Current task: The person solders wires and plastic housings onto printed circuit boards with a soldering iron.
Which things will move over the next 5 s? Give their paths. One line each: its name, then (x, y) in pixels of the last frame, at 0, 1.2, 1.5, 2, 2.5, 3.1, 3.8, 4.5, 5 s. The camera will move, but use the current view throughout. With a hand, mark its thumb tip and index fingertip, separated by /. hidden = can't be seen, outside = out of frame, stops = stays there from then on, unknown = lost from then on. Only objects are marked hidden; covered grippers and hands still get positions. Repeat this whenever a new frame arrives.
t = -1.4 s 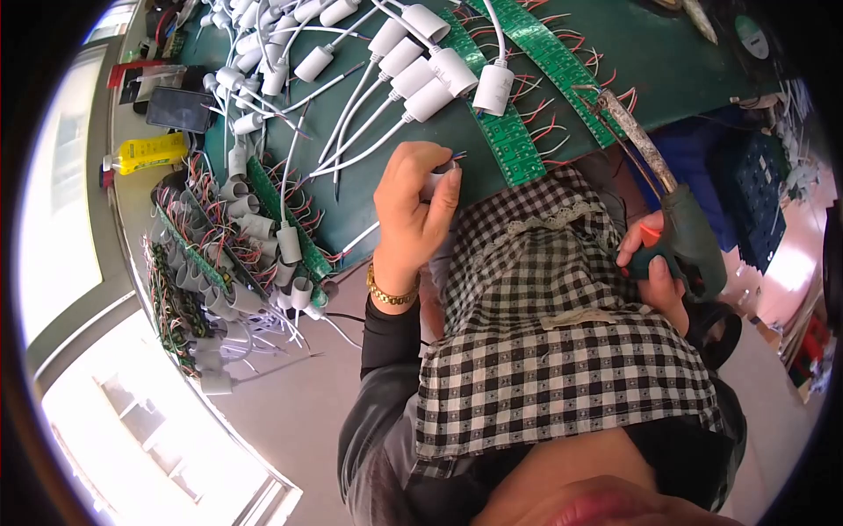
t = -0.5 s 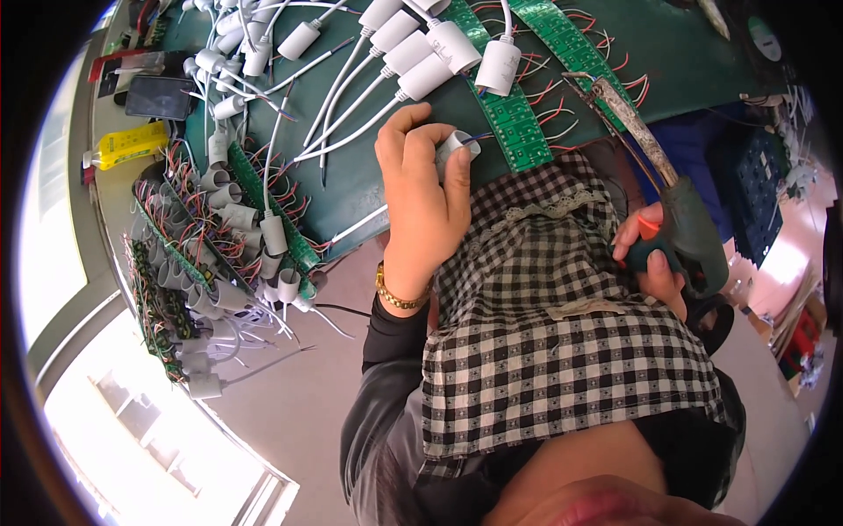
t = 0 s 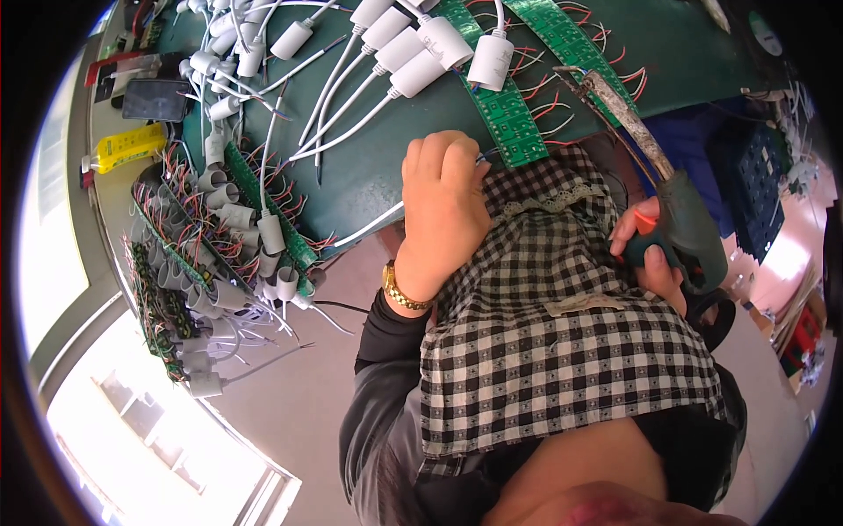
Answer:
soldering gun with dark green handle: (676, 187) (648, 189) (630, 202) (625, 200) (631, 202) (637, 203) (635, 203) (650, 204) (652, 204)
white lamp socket with cable: (474, 166) (457, 129) (459, 131) (462, 131) (471, 126) (466, 125) (465, 127) (470, 125) (472, 129)
left hand: (474, 166)/(474, 148) (471, 119)/(464, 112) (475, 122)/(465, 118) (471, 118)/(462, 114) (476, 112)/(468, 106) (481, 118)/(466, 110) (473, 116)/(467, 109) stops
right hand: (645, 254)/(638, 203) (631, 254)/(617, 207) (629, 262)/(613, 216) (624, 257)/(608, 219) (630, 255)/(621, 221) (625, 264)/(612, 216) (623, 259)/(610, 213) (623, 267)/(612, 218) (630, 265)/(617, 219)

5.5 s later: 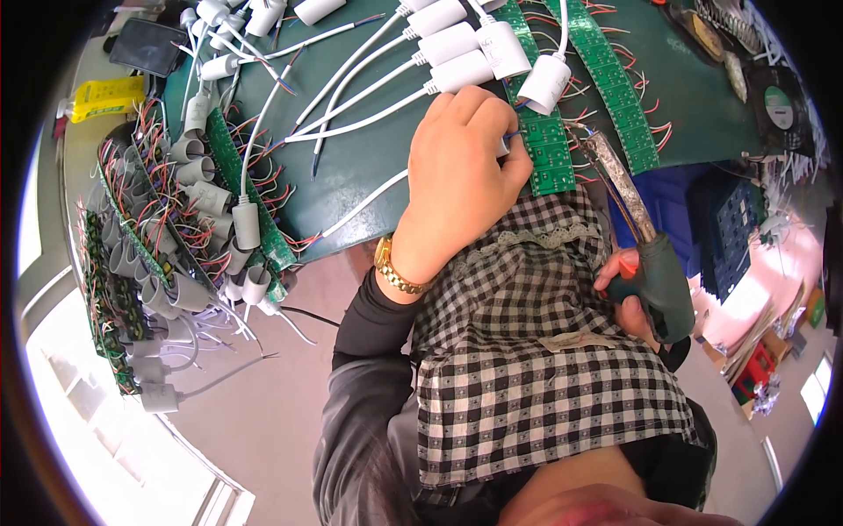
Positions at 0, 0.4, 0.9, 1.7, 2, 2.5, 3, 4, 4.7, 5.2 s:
soldering gun with dark green handle: (655, 250) (657, 249) (657, 250) (617, 238) (621, 245) (651, 252) (661, 254) (680, 241) (651, 245) (641, 241)
white lamp socket with cable: (502, 146) (501, 144) hidden hidden hidden hidden hidden (487, 104) stops
white lamp socket with cable: hidden hidden hidden hidden hidden hidden hidden (303, 13) (136, 156) (447, 174)
left hand: (510, 139)/(507, 128) (510, 141)/(503, 128) (499, 137)/(506, 132) (506, 133)/(506, 123) (508, 132)/(507, 120) (507, 130)/(506, 121) (503, 131)/(505, 122) (348, 65)/(344, 52) (127, 172)/(120, 135) (456, 196)/(466, 190)
right hand: (623, 308)/(621, 256) (629, 300)/(620, 250) (635, 301)/(620, 260) (615, 288)/(602, 251) (609, 274)/(600, 255) (619, 302)/(617, 256) (632, 306)/(622, 262) (639, 280)/(645, 247) (622, 286)/(628, 258) (614, 289)/(616, 263)

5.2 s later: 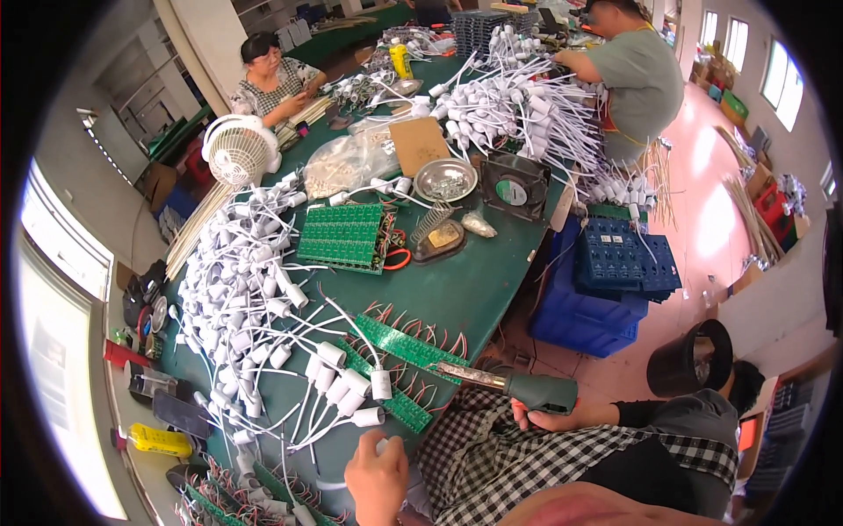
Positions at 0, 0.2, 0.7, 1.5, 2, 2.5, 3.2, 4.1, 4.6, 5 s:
white lamp socket with cable: (385, 447) (348, 467) (386, 433) hidden hidden hidden (394, 432) (396, 430) stops
left hand: (397, 453)/(398, 448) (374, 465)/(375, 461) (399, 423)/(392, 418) (408, 415)/(401, 412) (405, 416)/(398, 410) (404, 415)/(397, 409) (405, 415)/(400, 415) stops

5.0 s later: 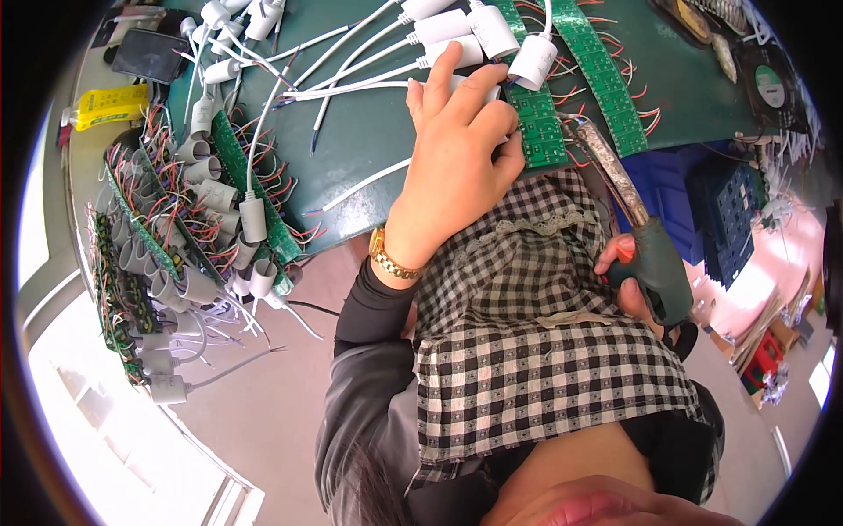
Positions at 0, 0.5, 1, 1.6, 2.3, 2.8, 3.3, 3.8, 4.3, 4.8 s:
soldering gun with dark green handle: (649, 234) (679, 234) (672, 212) (672, 219) (672, 213) (673, 203) (651, 206) (646, 211) (646, 208) (644, 223)
white lamp socket with cable: (498, 151) (476, 141) (470, 132) stops
white lamp socket with cable: hidden hidden hidden hidden (168, 13) (213, 93) (276, 145) (364, 131) (401, 149) (410, 192)
left hand: (505, 136)/(503, 130) (442, 172)/(460, 127) (458, 34)/(490, 5) (218, 44)/(211, 44) (148, 55)/(162, 53) (152, 120)/(200, 52) (292, 167)/(279, 132) (378, 148)/(394, 133) (412, 153)/(417, 143) (419, 192)/(419, 184)
right hand: (624, 285)/(613, 245) (646, 282)/(650, 233) (636, 255)/(629, 222) (642, 261)/(649, 227) (642, 253)/(646, 220) (635, 243)/(645, 214) (619, 251)/(627, 220) (610, 255)/(617, 219) (619, 258)/(618, 225) (616, 269)/(614, 246)

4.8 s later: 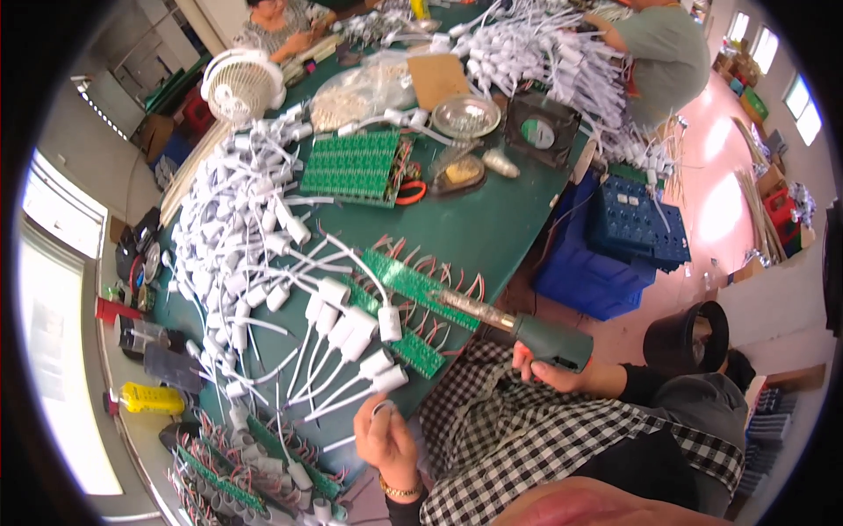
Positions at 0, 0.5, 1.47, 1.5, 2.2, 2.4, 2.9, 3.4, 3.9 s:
soldering gun with dark green handle: (526, 330) (549, 314) (540, 323) (541, 323) (536, 329) (531, 344) (525, 362) (539, 354) (539, 362)
white lamp socket with cable: (382, 410) (389, 402) (401, 384) (403, 385) (407, 380) stops
left hand: (389, 408)/(383, 404) (420, 378)/(417, 376) (411, 390)/(394, 369) (412, 391)/(395, 369) (422, 386)/(421, 374) (420, 382)/(418, 371) stops
right hand: (532, 369)/(519, 359) (551, 363)/(530, 336) (545, 371)/(525, 345) (545, 370)/(525, 345) (545, 375)/(522, 351) (545, 386)/(518, 366) (542, 380)/(528, 374) (557, 383)/(536, 376) (565, 394)/(543, 374)

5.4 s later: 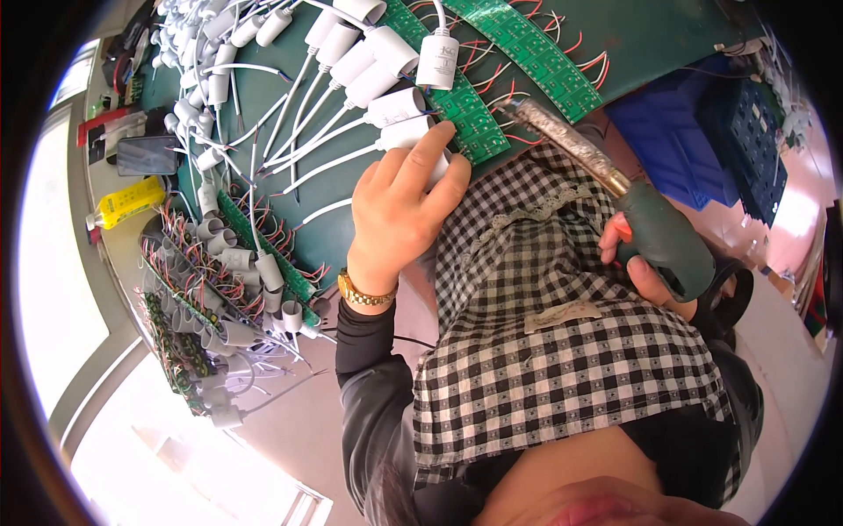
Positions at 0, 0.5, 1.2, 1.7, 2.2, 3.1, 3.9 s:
soldering gun with dark green handle: (636, 200) (701, 152) (727, 99) outside outside (714, 101) (699, 73)
green circuit board strip with wires: (445, 83) (449, 74) (177, 409) (168, 335) (190, 316) (165, 363) (165, 363)
white lamp socket with cable: hidden hidden outside outside outside (280, 22) hidden
left hand: (447, 177)/(462, 161) (393, 36)/outside (193, 454)/(173, 482) (89, 337)/(106, 312) (149, 249)/(146, 253) outside (395, 98)/(390, 66)
right hand: (636, 268)/(613, 227) (678, 218)/(659, 168) (716, 113)/(676, 62) (667, 33)/(631, 7) (634, 33)/(604, 12) (690, 148)/(669, 108) (685, 122)/(653, 86)

